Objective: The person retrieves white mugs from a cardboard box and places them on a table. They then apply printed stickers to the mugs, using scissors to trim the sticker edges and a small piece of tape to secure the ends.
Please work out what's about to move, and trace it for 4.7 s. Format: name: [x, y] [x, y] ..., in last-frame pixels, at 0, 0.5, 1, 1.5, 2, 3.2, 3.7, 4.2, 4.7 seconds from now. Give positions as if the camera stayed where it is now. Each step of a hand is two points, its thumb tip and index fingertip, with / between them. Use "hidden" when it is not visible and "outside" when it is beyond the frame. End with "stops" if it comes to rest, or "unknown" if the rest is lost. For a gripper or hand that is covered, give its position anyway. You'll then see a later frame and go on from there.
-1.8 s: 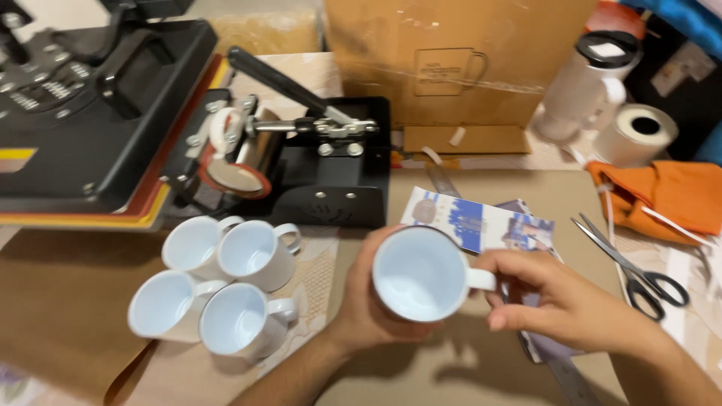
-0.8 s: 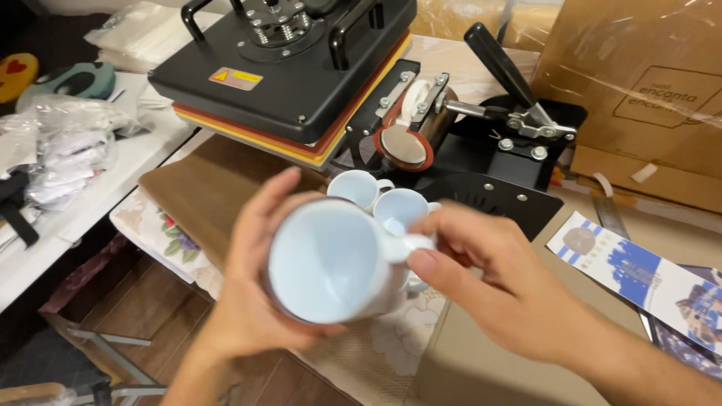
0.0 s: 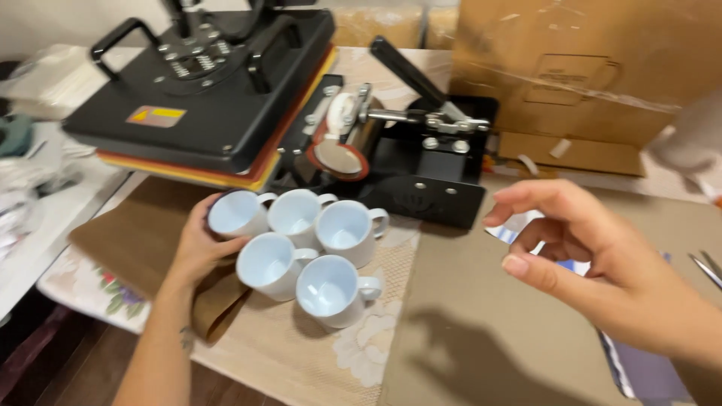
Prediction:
cardboard box of mugs: [575, 73] [575, 73] [575, 73] [575, 73] [575, 73] hidden [581, 43] [583, 39] [585, 36]
small piece of white tape: hidden hidden [700, 190] [656, 198] [673, 186] [683, 299] stops
left hand: [249, 240]/[222, 195] [410, 329]/[408, 301] [586, 300]/[583, 290] [565, 281]/[566, 277] [566, 278]/[565, 276] [566, 272]/[566, 269] [618, 77]/[645, 20] [605, 80]/[610, 2] [598, 82]/[610, 3]
right hand: [518, 264]/[501, 209] outside [705, 202]/[710, 199] [663, 189]/[684, 194] [677, 180]/[680, 179] unknown

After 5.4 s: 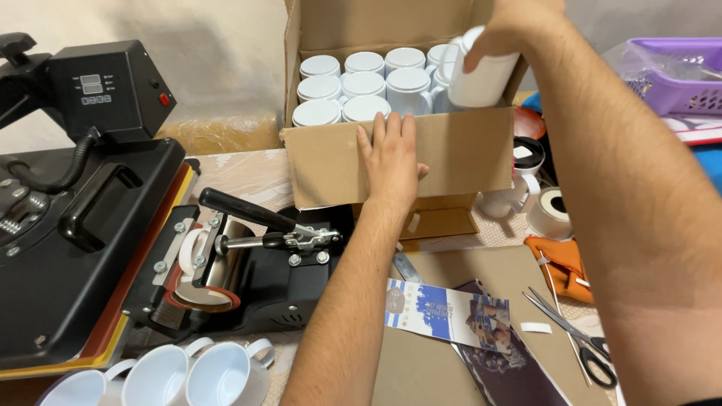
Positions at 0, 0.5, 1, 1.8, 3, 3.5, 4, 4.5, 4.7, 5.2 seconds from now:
plain white mug: [482, 70] [528, 242] outside outside stops
cardboard box of mugs: [400, 141] [399, 149] [404, 167] stops
long thin white paper strip: [626, 311] [626, 311] [626, 311] [626, 311] [658, 274] hidden hidden hidden hidden hidden
small white paper scrap: hidden hidden hidden hidden hidden hidden hidden [557, 272] [569, 277] [702, 278]
left hand: [422, 172]/[407, 119] [428, 169]/[408, 115] outside/[436, 348] outside outside/[356, 401] [315, 404]/[319, 396] [331, 405]/[336, 396] outside/[345, 402] outside/[345, 402] outside/[349, 401]
right hand: [463, 68]/[499, 32] [560, 261]/[537, 197] outside/[462, 382] [570, 311]/[576, 289] [658, 227]/[656, 216] [721, 238]/outside [548, 262]/[552, 262] [573, 285]/[567, 281] [589, 290]/[576, 280] [682, 274]/[677, 261]

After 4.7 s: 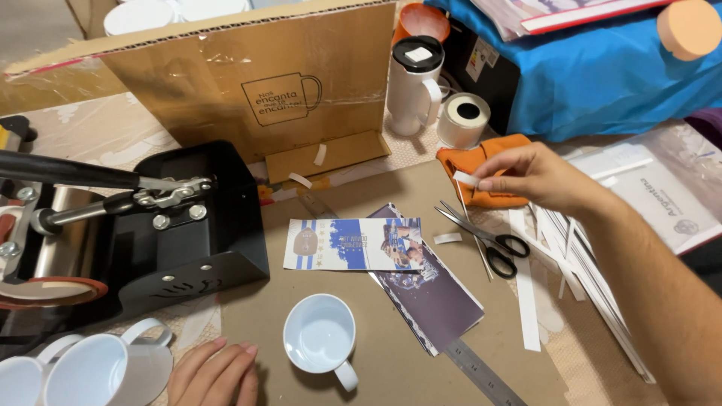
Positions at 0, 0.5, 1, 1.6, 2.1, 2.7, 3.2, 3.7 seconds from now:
small white paper scrap: [466, 178] [581, 159] hidden hidden hidden hidden hidden hidden
small piece of white tape: [448, 238] [448, 238] [448, 238] [438, 237] [384, 301] [390, 296] [382, 303] [397, 289]
left hand: [248, 359]/[254, 350] [254, 357]/[258, 348] [240, 362]/[247, 355] [252, 358]/[253, 352] [369, 325]/[361, 327] [364, 331]/[369, 308] [356, 326]/[376, 300] [359, 343]/[368, 306]
right hand: [484, 187]/[473, 180] [565, 158]/[562, 147] [428, 220]/[433, 208] [438, 253]/[437, 247] [393, 313]/[392, 310] [395, 309]/[386, 309] [405, 304]/[391, 309] [405, 300]/[401, 305]

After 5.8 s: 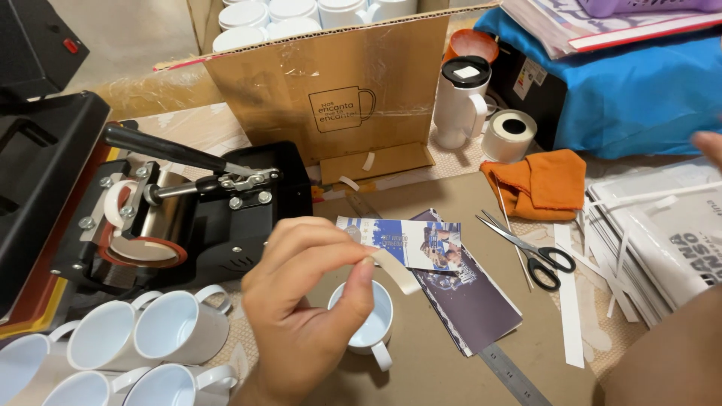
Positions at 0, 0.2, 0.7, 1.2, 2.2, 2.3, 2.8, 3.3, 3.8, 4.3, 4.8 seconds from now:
black-handled scissors: [528, 250] [528, 250] [528, 250] [527, 247] [526, 244] [524, 240] [527, 242] [483, 326] [419, 307] [407, 303] [406, 299]
small piece of white tape: [395, 271] [411, 287] [417, 298] [450, 261] [393, 251] [393, 248] [400, 255] [420, 250] [390, 230] [391, 238] [392, 237]
left hand: [371, 257]/[371, 257] [388, 266]/[391, 271] [397, 270]/[400, 262] [400, 287]/[400, 246] [361, 276]/[357, 266] [358, 274]/[356, 265] [362, 270]/[363, 268] [385, 257]/[388, 258] [357, 241]/[358, 244] stops
right hand: [672, 124]/[684, 111] [519, 235]/[516, 228] [463, 325]/[442, 312] [497, 261]/[473, 260] [543, 271]/[537, 256] [544, 271]/[540, 248] [550, 265]/[543, 239] [468, 374]/[477, 337] [418, 350]/[427, 322] [417, 353]/[427, 329] [420, 353]/[424, 324]

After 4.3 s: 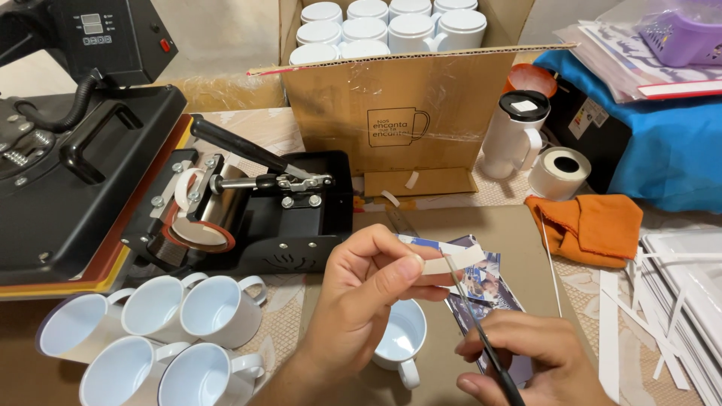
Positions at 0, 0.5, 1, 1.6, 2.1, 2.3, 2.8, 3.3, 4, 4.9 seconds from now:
blue and white printed transfer sheet: [457, 271] [457, 271] [457, 271] [457, 271] [457, 271] [457, 271] [457, 271] [420, 255] [422, 267] [384, 272]
black-handled scissors: [477, 327] [478, 325] [480, 326] [480, 323] [487, 330] [476, 344] [538, 237] [545, 258] stops
small piece of white tape: [449, 262] [450, 261] [448, 257] [442, 252] [425, 235] [397, 183] [357, 183] [336, 191] [278, 225] [217, 245]
small piece of white tape: hidden hidden hidden hidden [468, 239] [447, 224] [418, 241] [402, 250] [345, 275] [259, 217]
left hand: [417, 263]/[416, 267] [415, 262]/[415, 266] [415, 262]/[418, 268] [413, 257]/[413, 262] [399, 264]/[409, 240] [376, 259]/[385, 198] [396, 273]/[343, 206] [374, 285]/[319, 214] [301, 312]/[253, 243] [322, 283]/[233, 258]
right hand: [455, 379]/[467, 358] [457, 380]/[464, 352] [457, 363]/[469, 358] [457, 360]/[471, 362] [461, 365]/[470, 358] [471, 396]/[476, 364] [551, 259]/[556, 250] [440, 264]/[407, 266] [393, 244]/[389, 244] [483, 260]/[498, 264]

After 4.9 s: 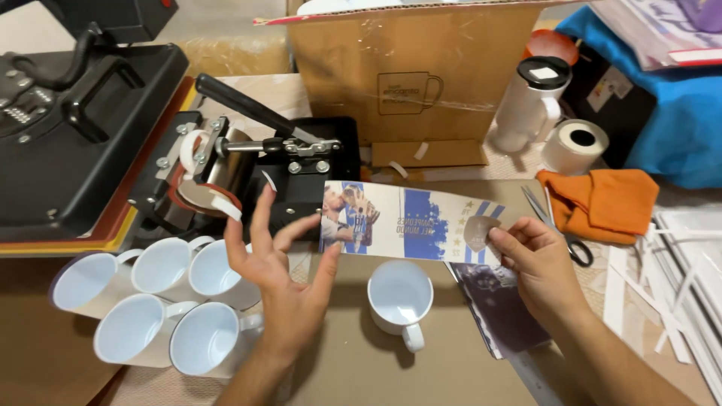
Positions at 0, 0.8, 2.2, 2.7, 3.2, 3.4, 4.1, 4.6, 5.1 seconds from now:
plain white mug: [399, 297] [399, 297] [399, 302] [396, 298] [408, 293] [407, 308] [400, 314] stops
blue and white printed transfer sheet: [412, 223] [370, 241] [363, 336] [364, 335] [406, 288] [405, 284] [387, 270] stops
small piece of white tape: [227, 208] [241, 246] [311, 253] [315, 245] [308, 235] [338, 281] [348, 313] [338, 356] [336, 350]
small piece of white tape: [270, 180] [281, 218] [340, 246] [355, 244] [358, 240] [363, 249] [375, 273] [383, 290] [385, 288]
left hand: [332, 250]/[244, 221] [319, 262]/[250, 255] [375, 325]/[317, 260] [381, 325]/[320, 253] [373, 296]/[315, 245] [411, 350]/[342, 286] [406, 353]/[354, 305] [397, 374]/[370, 294] [400, 367]/[372, 293]
right hand: [493, 235]/[508, 239] [475, 251]/[479, 243] [435, 309]/[421, 267] [430, 307]/[418, 307] [425, 321]/[442, 315] [421, 339]/[420, 317] [419, 351]/[414, 343] [422, 357]/[415, 353] [416, 358]/[409, 351]

